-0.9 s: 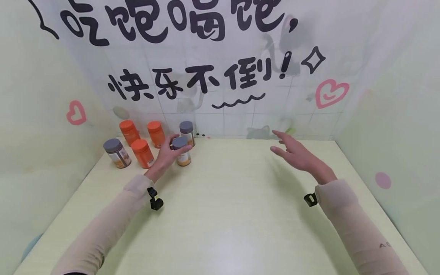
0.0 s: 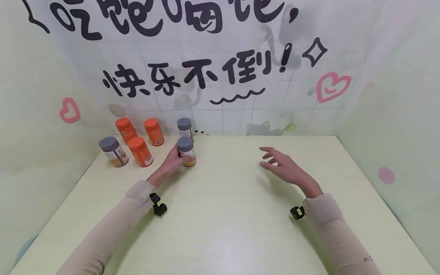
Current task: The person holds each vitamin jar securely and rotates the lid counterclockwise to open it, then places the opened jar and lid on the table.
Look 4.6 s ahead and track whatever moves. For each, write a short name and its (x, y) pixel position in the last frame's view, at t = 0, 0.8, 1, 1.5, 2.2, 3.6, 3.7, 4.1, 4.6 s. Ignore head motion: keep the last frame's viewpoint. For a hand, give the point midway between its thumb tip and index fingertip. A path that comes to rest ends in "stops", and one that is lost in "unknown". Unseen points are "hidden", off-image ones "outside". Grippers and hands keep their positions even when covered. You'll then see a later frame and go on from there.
white-labeled vitamin jar: (188, 155) (218, 169) (226, 171) (238, 178) stops
gray lid with orange inner rim: (185, 144) (221, 158) (231, 162) (244, 169) stops
left hand: (184, 148) (217, 165) (224, 169) (236, 179) (240, 184) (238, 183) stops
right hand: (252, 156) (242, 160) (238, 161) (230, 164) (240, 174) stops

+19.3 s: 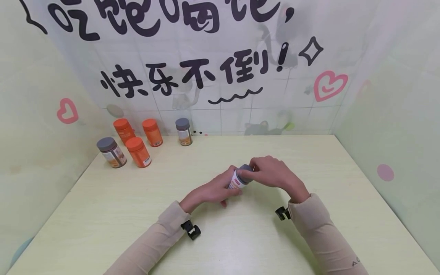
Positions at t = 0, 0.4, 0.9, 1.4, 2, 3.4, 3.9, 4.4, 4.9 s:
white-labeled vitamin jar: (237, 181) (237, 181) (237, 181) (237, 181) (237, 181) (237, 174) (256, 158) (276, 147) (284, 146)
gray lid with orange inner rim: (245, 172) (245, 172) (245, 172) (245, 172) (246, 173) (279, 151) (308, 140) (314, 140) (316, 140)
left hand: (236, 183) (236, 183) (236, 183) (236, 183) (236, 183) (237, 172) (252, 154) (272, 144) (278, 143)
right hand: (239, 174) (237, 175) (234, 171) (237, 175) (237, 175) (270, 151) (297, 138) (305, 138) (308, 137)

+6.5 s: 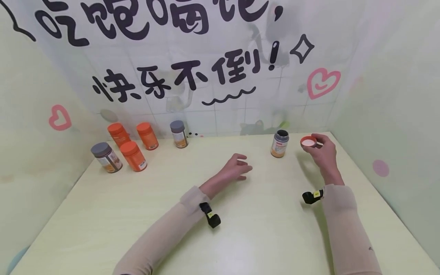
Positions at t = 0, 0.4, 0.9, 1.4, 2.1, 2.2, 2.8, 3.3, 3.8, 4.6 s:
gray lid with orange inner rim: (309, 142) (304, 143) (297, 147) (294, 151) stops
orange vitamin jar with orange lid: (133, 157) (133, 157) (133, 157) (133, 157) (133, 157) (133, 157) (133, 157) (133, 157) (132, 157) (143, 158)
left hand: (243, 162) (218, 165) (179, 153) (151, 139) (124, 133) (123, 135) (119, 142) (125, 149) (129, 155) (140, 155)
right hand: (302, 140) (298, 141) (290, 146) (289, 150) (290, 149) (291, 148) (303, 129) (285, 126) (264, 138) (249, 154)

